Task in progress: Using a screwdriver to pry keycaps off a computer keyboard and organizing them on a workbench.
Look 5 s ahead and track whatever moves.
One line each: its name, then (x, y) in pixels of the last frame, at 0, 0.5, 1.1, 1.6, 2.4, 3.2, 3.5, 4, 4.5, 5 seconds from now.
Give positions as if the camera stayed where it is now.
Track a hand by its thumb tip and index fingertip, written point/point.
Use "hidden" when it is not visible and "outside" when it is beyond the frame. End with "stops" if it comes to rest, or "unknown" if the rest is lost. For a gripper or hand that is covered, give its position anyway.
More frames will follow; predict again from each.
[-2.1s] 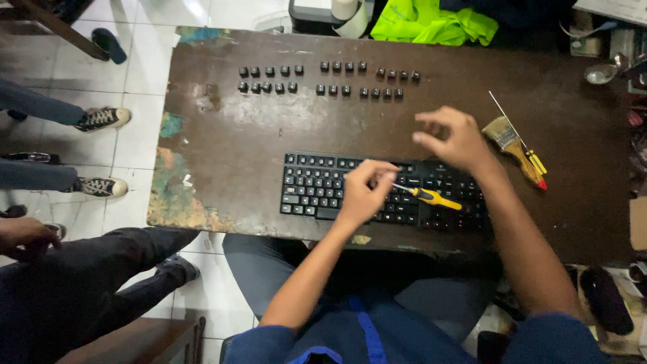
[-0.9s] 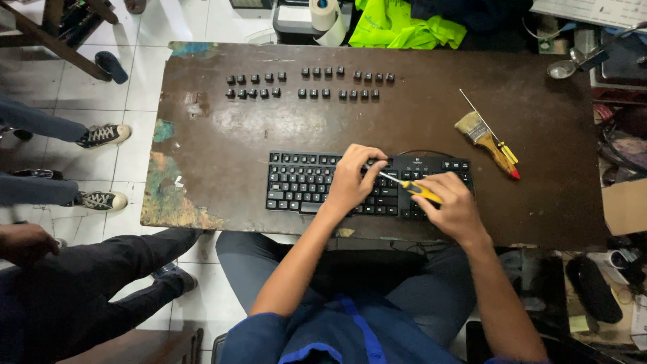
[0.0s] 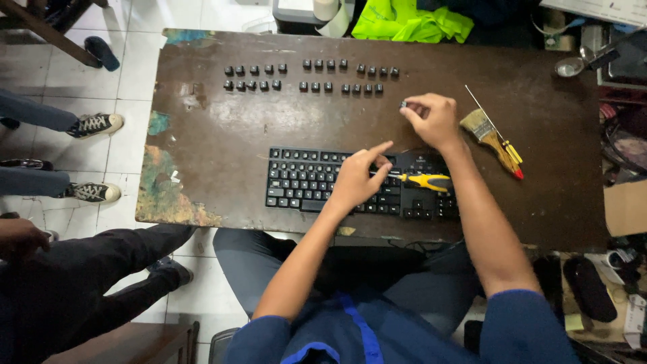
yellow and black screwdriver: (412, 179) (410, 167) (410, 166) (412, 165) (446, 176) (457, 183) (441, 192) (406, 186) (391, 207) (396, 205)
small black keycap: (404, 104) (394, 89) stops
wide black keycap: hidden hidden hidden hidden hidden hidden hidden hidden (396, 170) (426, 101)
left hand: (388, 167)/(392, 145) (393, 176)/(397, 165) (392, 172)/(396, 163) (392, 172)/(396, 163) (387, 169)/(394, 154) (394, 175)/(394, 168) (395, 177)/(395, 171) (395, 175)/(392, 168) (395, 168)/(394, 168) (397, 173)/(401, 159)
right hand: (403, 110)/(404, 102) (395, 93)/(394, 83) (396, 93)/(395, 82) (396, 93)/(394, 81) (453, 185)/(449, 172) (461, 175)/(460, 196) (449, 188)/(455, 198) (407, 191)/(412, 180) (398, 178)/(398, 166) (422, 108)/(427, 99)

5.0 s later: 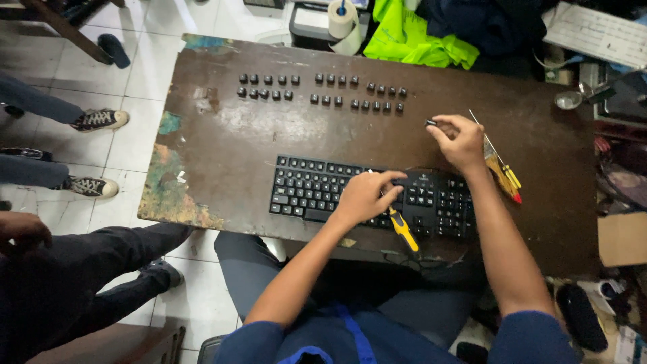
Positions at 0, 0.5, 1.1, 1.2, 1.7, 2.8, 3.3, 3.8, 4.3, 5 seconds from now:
yellow and black screwdriver: (397, 220) (395, 222) (395, 222) (394, 222) (352, 213) (355, 195) (349, 192) (309, 161) (334, 179) (308, 191)
wide black keycap: (432, 122) (415, 106) (408, 107) stops
medium-width black keycap: hidden hidden hidden hidden hidden (236, 115) (232, 107) (230, 101) stops
left hand: (400, 190)/(404, 176) (399, 193)/(402, 185) (400, 191)/(402, 186) (397, 188)/(402, 183) (277, 188)/(286, 175) (240, 112)/(234, 92) (245, 108)/(223, 89) (245, 104)/(219, 85) (241, 102)/(218, 87) (292, 189)/(291, 178)
right hand: (427, 129)/(432, 121) (412, 113)/(416, 102) (418, 176)/(419, 162) (390, 234)/(402, 205) (360, 225)/(350, 199) (357, 205)/(351, 189) (350, 203)/(344, 187) (311, 173)/(307, 157) (337, 190)/(335, 170) (318, 205)/(320, 203)

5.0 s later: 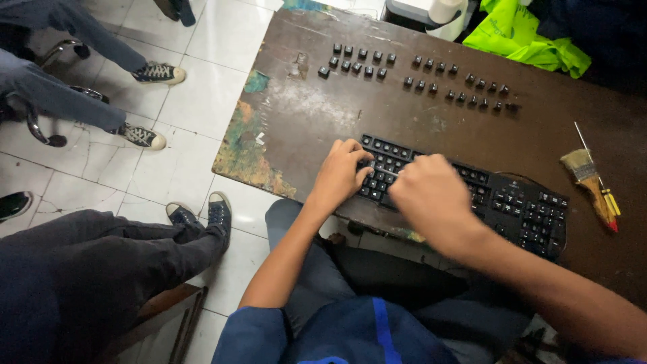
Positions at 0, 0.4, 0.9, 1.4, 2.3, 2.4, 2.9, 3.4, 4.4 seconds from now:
yellow and black screwdriver: (399, 176) (424, 174) (446, 184) (445, 185) (444, 183) (444, 184) (433, 186) (395, 189) (452, 188)
small black keycap: (365, 164) (334, 126) (333, 124) (335, 90) (335, 79) stops
small black keycap: hidden hidden hidden hidden hidden hidden hidden (371, 170) (343, 113)
left hand: (369, 171)/(370, 161) (334, 124)/(336, 122) (341, 130)/(327, 116) (341, 93)/(334, 86) (343, 83)/(331, 77) (343, 85)/(332, 77) (379, 178)/(379, 163) (377, 176)/(375, 169) (346, 121)/(340, 103)
right hand: (408, 192)/(410, 191) (434, 186)/(432, 175) (443, 193)/(451, 176) (442, 196)/(450, 179) (442, 196)/(449, 178) (442, 196)/(450, 178) (444, 199)/(440, 186) (386, 212)/(393, 209) (451, 199)/(456, 180)

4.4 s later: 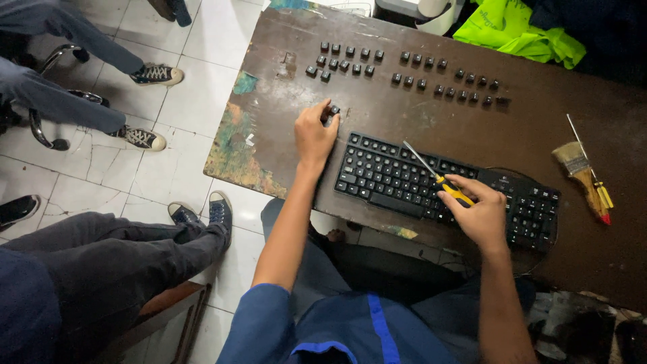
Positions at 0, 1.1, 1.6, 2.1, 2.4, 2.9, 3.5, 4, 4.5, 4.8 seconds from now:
yellow and black screwdriver: (443, 182) (441, 181) (432, 184) (406, 178) (444, 168) (449, 176) (451, 176) (450, 176) (450, 177) (440, 194)
small black keycap: (334, 110) (337, 80) stops
small black keycap: hidden hidden hidden (374, 168) (338, 120) (334, 117) (349, 93) (347, 85) stops
left hand: (338, 118)/(330, 100) (340, 89)/(328, 69) (379, 174)/(377, 161) (379, 174)/(377, 171) (338, 117)/(341, 115) (333, 106)/(333, 103) (353, 100)/(341, 77) (353, 92)/(334, 64) (354, 91)/(336, 63) (377, 126)/(372, 113)
right hand: (442, 193)/(446, 174) (440, 193)/(446, 175) (445, 199)/(439, 186) (408, 188)/(415, 186) (453, 183)/(451, 168) (447, 189)/(452, 169) (446, 189)/(454, 170) (447, 188)/(455, 170) (447, 189)/(454, 172) (446, 207)/(445, 191)

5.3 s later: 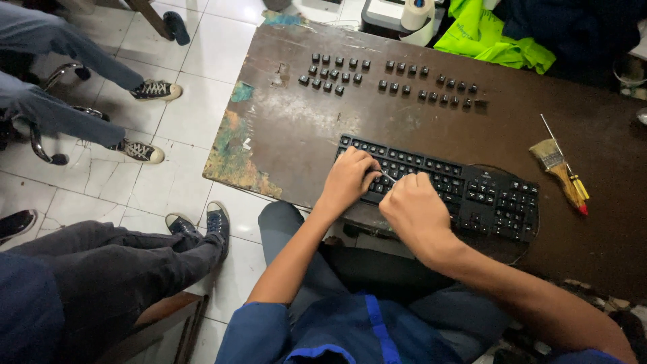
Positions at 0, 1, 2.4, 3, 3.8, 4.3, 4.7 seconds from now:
yellow and black screwdriver: (400, 186) (449, 173) (449, 174) (449, 173) (425, 183) (412, 180) (422, 187)
small black keycap: (374, 170) (337, 131) (350, 108) (349, 95) stops
left hand: (379, 175)/(377, 169) (338, 135)/(343, 128) (352, 111)/(354, 109) (352, 104)/(353, 95) (389, 182)/(387, 170) stops
right hand: (400, 199)/(403, 199) (444, 185)/(454, 167) (445, 184)/(454, 167) (446, 183)/(454, 166) (436, 198)/(433, 193) (418, 180)/(423, 187) (428, 200)/(426, 194)

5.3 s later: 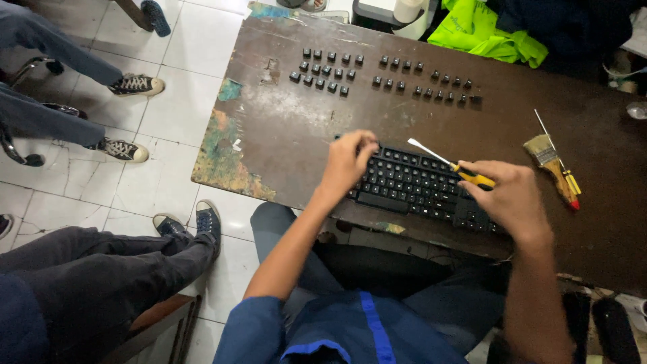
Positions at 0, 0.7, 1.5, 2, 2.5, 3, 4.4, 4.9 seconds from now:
yellow and black screwdriver: (457, 169) (465, 173) (466, 173) (448, 193) (439, 187) (460, 173) stops
small black keycap: (372, 145) (373, 101) (373, 92) stops
small black keycap: hidden hidden hidden hidden (390, 173) (384, 124) (387, 95) (387, 94)
left hand: (376, 146)/(376, 142) (371, 106)/(373, 89) (369, 119)/(374, 92) (375, 130)/(385, 101) (389, 176)/(389, 170) (386, 125)/(385, 124) (382, 121)/(387, 96) (382, 121)/(387, 96)
right hand: (462, 186)/(461, 163) (460, 185)/(472, 167) (460, 185)/(472, 168) (455, 201)/(450, 186) (449, 200)/(441, 192) (462, 184)/(460, 166) (461, 186)/(467, 168) (462, 188)/(468, 169)

